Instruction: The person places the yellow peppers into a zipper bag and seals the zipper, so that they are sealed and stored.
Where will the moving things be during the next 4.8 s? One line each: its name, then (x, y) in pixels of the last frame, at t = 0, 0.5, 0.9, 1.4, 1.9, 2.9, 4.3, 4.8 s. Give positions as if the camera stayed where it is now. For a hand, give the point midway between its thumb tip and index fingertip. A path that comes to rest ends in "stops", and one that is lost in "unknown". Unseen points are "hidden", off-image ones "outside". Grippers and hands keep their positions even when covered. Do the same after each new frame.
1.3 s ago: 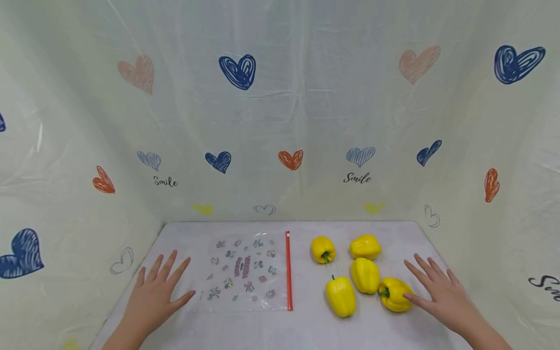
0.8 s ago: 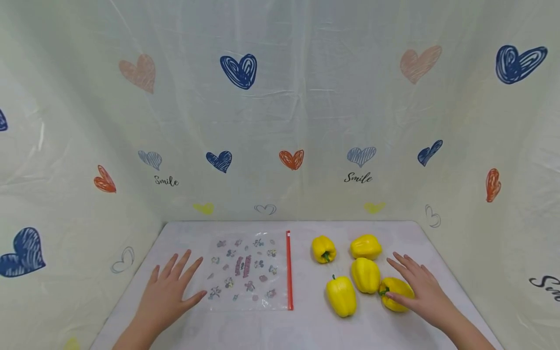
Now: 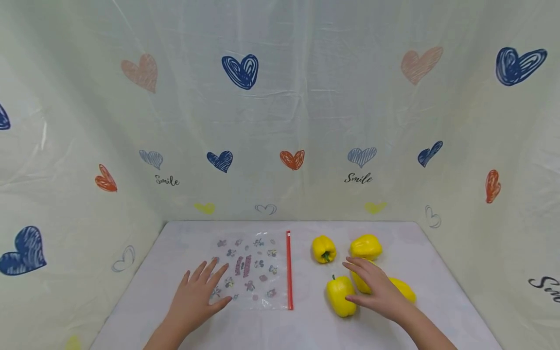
clear printed zipper bag with red zip: (247, 268) (247, 268) (247, 268) (247, 268) (247, 269) (248, 272) (242, 283) (241, 279)
left hand: (224, 286) (236, 292) (236, 292) (242, 293) (248, 291) (244, 298) (224, 311) (219, 302)
right hand: (342, 283) (318, 279) (299, 282) (280, 285) (276, 288) (277, 288) (278, 281) (278, 282)

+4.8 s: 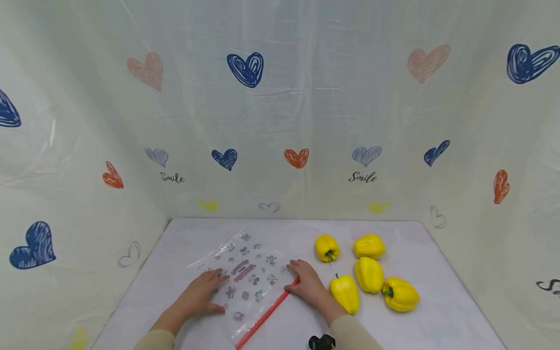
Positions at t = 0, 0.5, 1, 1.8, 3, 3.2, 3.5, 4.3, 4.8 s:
left hand: (223, 298) (241, 301) (255, 305) (257, 307) (257, 314) (255, 313) (248, 310) (245, 318) (240, 313)
right hand: (282, 280) (282, 279) (284, 276) (285, 276) (276, 294) (276, 292) (276, 284) (267, 284) (267, 286)

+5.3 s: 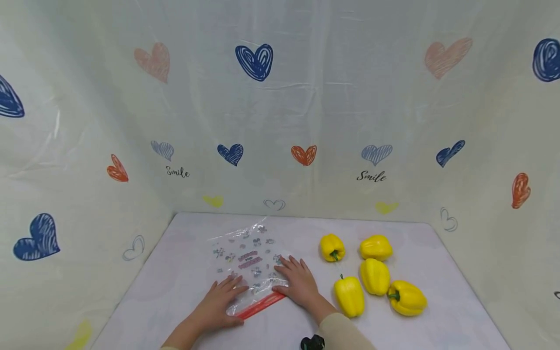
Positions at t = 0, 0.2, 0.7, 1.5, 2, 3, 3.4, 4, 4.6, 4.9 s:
clear printed zipper bag with red zip: (251, 265) (251, 265) (252, 266) (253, 267) (253, 267) (253, 268) (255, 268) (260, 268) stops
left hand: (245, 309) (246, 308) (246, 307) (245, 309) (244, 308) (247, 305) (251, 303) (249, 299) (250, 288) (252, 286)
right hand: (270, 281) (270, 280) (271, 278) (271, 283) (263, 303) (266, 296) (267, 285) (271, 273) (273, 268) (279, 262)

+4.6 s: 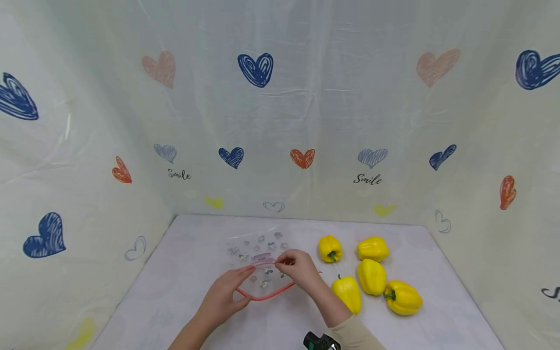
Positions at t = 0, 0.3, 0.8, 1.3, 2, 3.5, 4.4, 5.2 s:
yellow bell pepper: (347, 295) (347, 295) (347, 295) (347, 295) (347, 295) (343, 295) (326, 296) (307, 293)
left hand: (250, 287) (252, 285) (252, 281) (255, 283) (253, 278) (253, 283) (257, 286) (265, 293)
right hand: (272, 267) (278, 261) (307, 261) (330, 274) (348, 286) (343, 296) (324, 294) (308, 293)

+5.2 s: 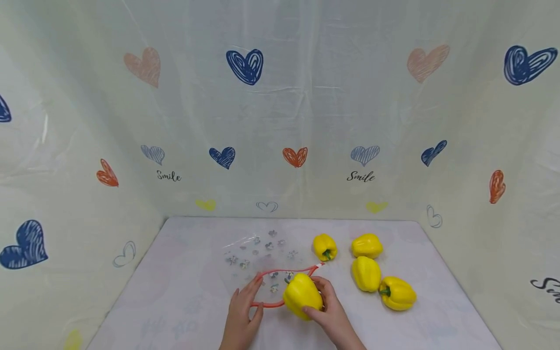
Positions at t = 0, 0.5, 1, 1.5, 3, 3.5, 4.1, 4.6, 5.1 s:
yellow bell pepper: (303, 296) (296, 298) (292, 298) (288, 292) (277, 288) (273, 280) (269, 271) (265, 265) (263, 263)
right hand: (303, 293) (296, 294) (290, 292) (286, 288) (279, 293) (275, 287) (271, 277) (267, 272) (266, 273)

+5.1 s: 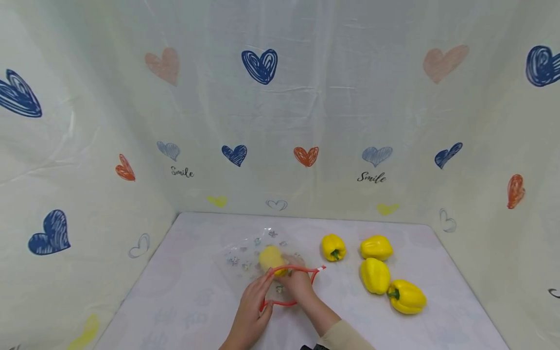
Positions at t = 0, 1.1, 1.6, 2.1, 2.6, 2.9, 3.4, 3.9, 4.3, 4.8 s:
yellow bell pepper: (407, 297) (407, 297) (407, 297) (407, 297) (407, 297) (407, 297) (407, 296) (406, 296) (406, 298) (399, 306)
left hand: (270, 292) (261, 284) (264, 280) (262, 281) stops
right hand: (275, 270) (305, 291) (329, 293) (368, 290) (404, 295) (412, 296) (409, 296) (407, 292) (407, 294) (399, 300)

